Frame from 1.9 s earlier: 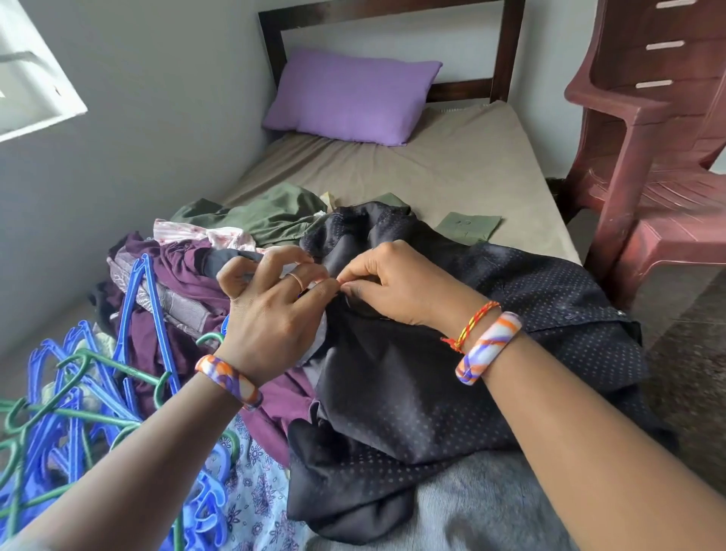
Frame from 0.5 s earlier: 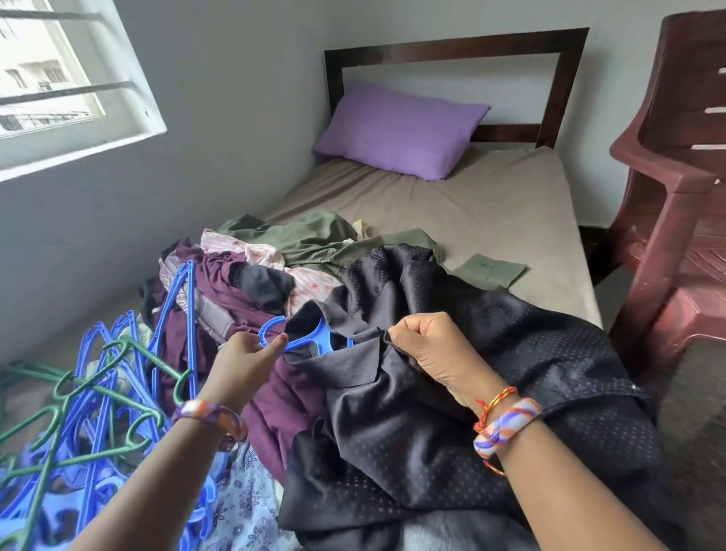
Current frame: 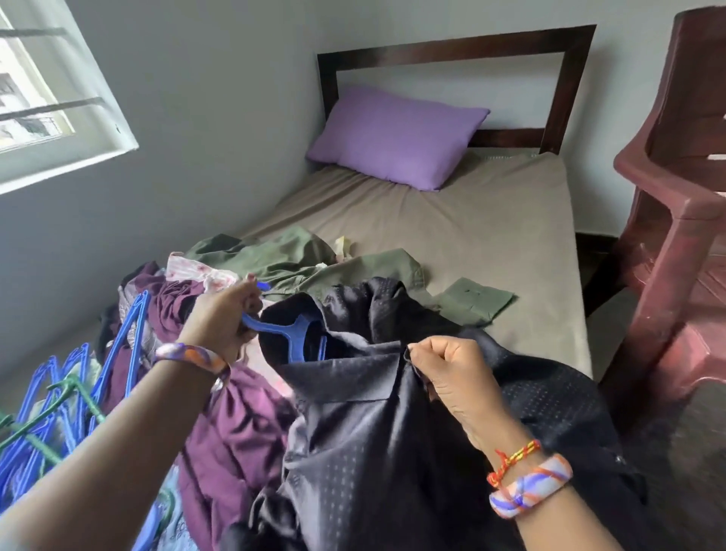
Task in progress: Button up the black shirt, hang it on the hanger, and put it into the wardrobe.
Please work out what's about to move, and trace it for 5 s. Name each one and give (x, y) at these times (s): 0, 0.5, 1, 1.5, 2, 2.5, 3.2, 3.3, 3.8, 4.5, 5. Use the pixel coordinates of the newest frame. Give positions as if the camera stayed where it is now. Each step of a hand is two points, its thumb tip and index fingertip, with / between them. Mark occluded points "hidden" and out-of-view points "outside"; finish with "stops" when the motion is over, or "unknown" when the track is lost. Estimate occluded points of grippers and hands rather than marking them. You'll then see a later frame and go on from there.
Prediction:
black button-up shirt: (397, 443) outside outside hidden hidden hidden hidden hidden hidden hidden hidden
blue plastic hanger: (293, 332) outside hidden hidden hidden hidden hidden hidden hidden hidden hidden
left hand: (254, 274)/(257, 289) outside unknown
right hand: (405, 345)/(415, 376) outside unknown

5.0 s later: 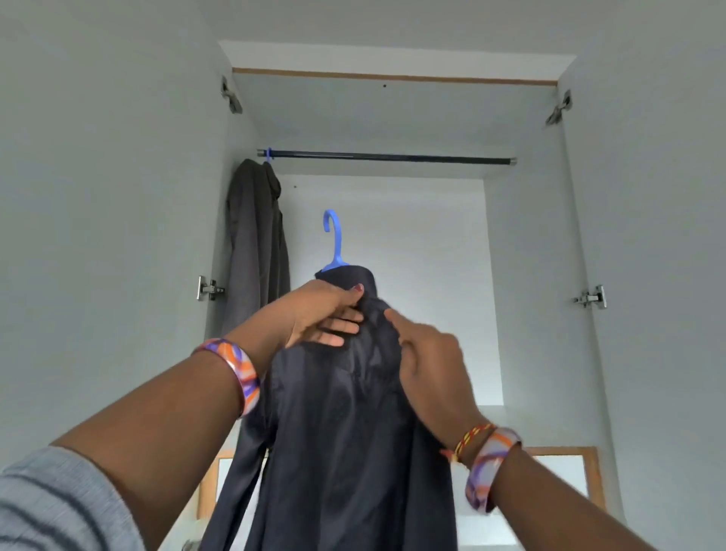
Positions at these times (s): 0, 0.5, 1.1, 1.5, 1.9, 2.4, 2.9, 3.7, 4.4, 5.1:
black button-up shirt: (346, 432) (382, 392) (362, 266) (351, 239) (342, 240) (324, 238) (321, 239) (262, 243) (238, 266) hidden
blue plastic hanger: (336, 259) (359, 272) (351, 182) (346, 165) (324, 179) (311, 179) (318, 174) (269, 170) hidden hidden
left hand: (365, 289)/(366, 307) (347, 318)/(342, 328) (317, 223)/(315, 223) (327, 208)/(328, 208) (304, 203)/(300, 205) (282, 187)/(279, 187) (283, 183)/(279, 182) (236, 182)/(232, 184) (191, 251)/(183, 255) unknown
right hand: (408, 335)/(383, 299) (412, 312)/(397, 295) (380, 198)/(375, 190) (366, 176)/(362, 167) (344, 185)/(343, 181) (332, 182)/(326, 174) (325, 181)/(326, 176) (246, 177)/(254, 175) (193, 257)/(186, 263) unknown

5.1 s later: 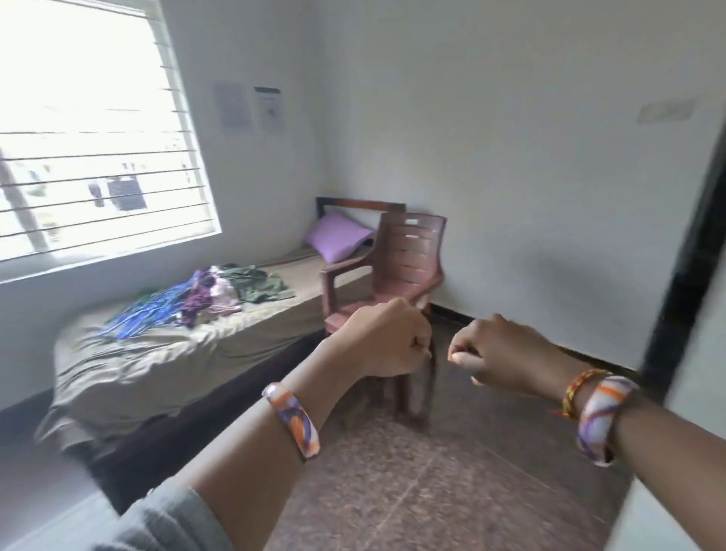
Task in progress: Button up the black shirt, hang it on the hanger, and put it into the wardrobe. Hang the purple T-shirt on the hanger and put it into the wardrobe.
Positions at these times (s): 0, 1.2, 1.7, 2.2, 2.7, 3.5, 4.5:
purple T-shirt with tree print: (197, 295) (197, 295) (197, 295) (196, 292) (195, 272) (192, 290) (183, 301)
left hand: (430, 347)/(427, 348) (146, 302)/(147, 304) (163, 297)/(163, 295) (192, 313)/(195, 314) (200, 286)/(200, 281) (184, 293)/(180, 297) (182, 302)/(180, 299)
right hand: (450, 353)/(448, 366) (178, 297)/(178, 302) (183, 293)/(182, 298) (210, 298)/(208, 303) (202, 278)/(199, 281) (203, 289)/(197, 295) (194, 309)/(210, 308)

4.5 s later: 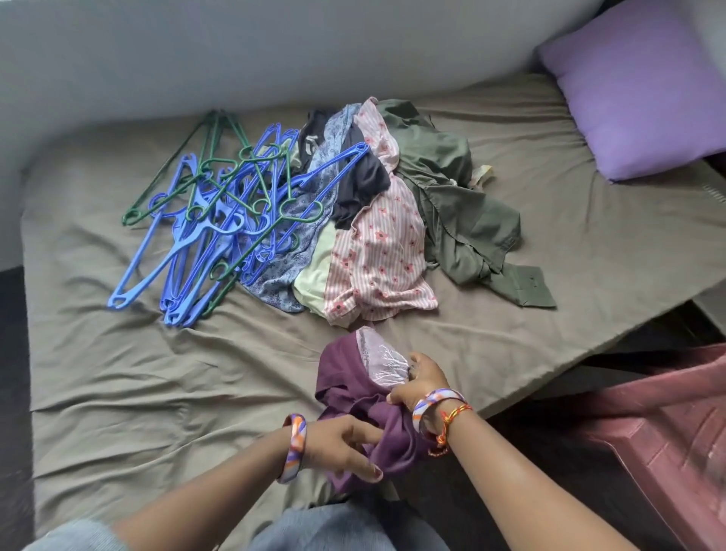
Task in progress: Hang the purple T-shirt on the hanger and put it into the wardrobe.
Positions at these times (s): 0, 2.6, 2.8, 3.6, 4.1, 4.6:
purple T-shirt with tree print: (369, 403) hidden (329, 377) (301, 349) (360, 368) (392, 341)
green plastic hanger: (263, 225) hidden hidden (301, 236) (401, 222) (410, 110)

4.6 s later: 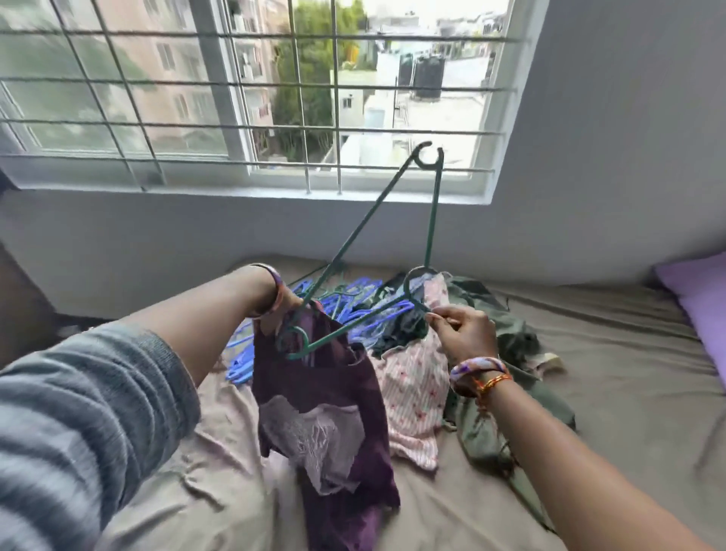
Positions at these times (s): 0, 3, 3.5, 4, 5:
purple T-shirt with tree print: (323, 432) (370, 260) (455, 181) outside hidden
green plastic hanger: (386, 267) (424, 2) outside hidden hidden
right hand: (425, 315)/(428, 312) (533, 56)/(542, 62) outside unknown

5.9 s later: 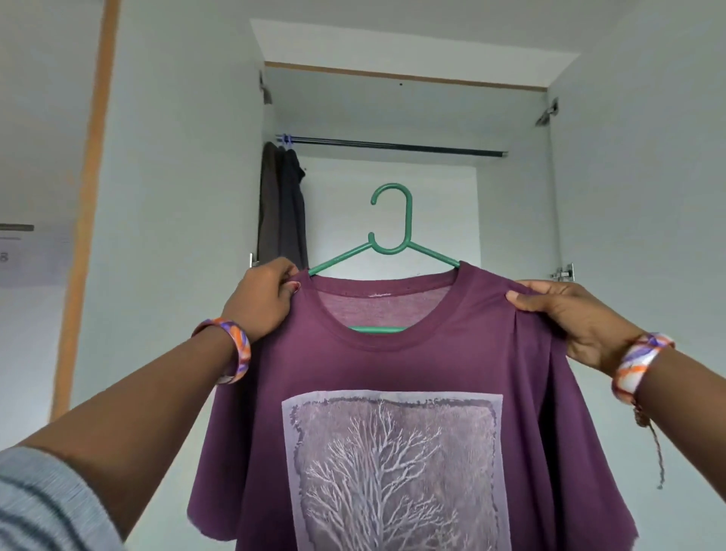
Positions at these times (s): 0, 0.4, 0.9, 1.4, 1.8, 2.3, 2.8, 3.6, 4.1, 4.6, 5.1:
purple T-shirt with tree print: (397, 426) (408, 334) (401, 283) (365, 227) (357, 219) (354, 231) (319, 221) (301, 231) (301, 231) hidden hidden
green plastic hanger: (388, 256) (390, 244) (399, 198) (360, 171) (356, 163) (353, 155) (330, 159) (322, 174) (322, 174) hidden hidden
left hand: (290, 277)/(293, 275) (332, 259)/(334, 251) (355, 238)/(355, 231) (338, 179)/(339, 172) (331, 179)/(333, 172) (321, 182)/(321, 182) (308, 169)/(310, 172) (297, 177)/(300, 181) (256, 230)/(260, 236) (169, 469)/(178, 480) unknown
right hand: (494, 301)/(490, 291) (455, 255)/(453, 253) (437, 212)/(437, 209) (384, 176)/(384, 176) (367, 164)/(369, 165) (353, 166)/(354, 162) (315, 162)/(316, 162) (308, 171)/(303, 164) (270, 226)/(263, 225) (190, 455)/(210, 451) unknown

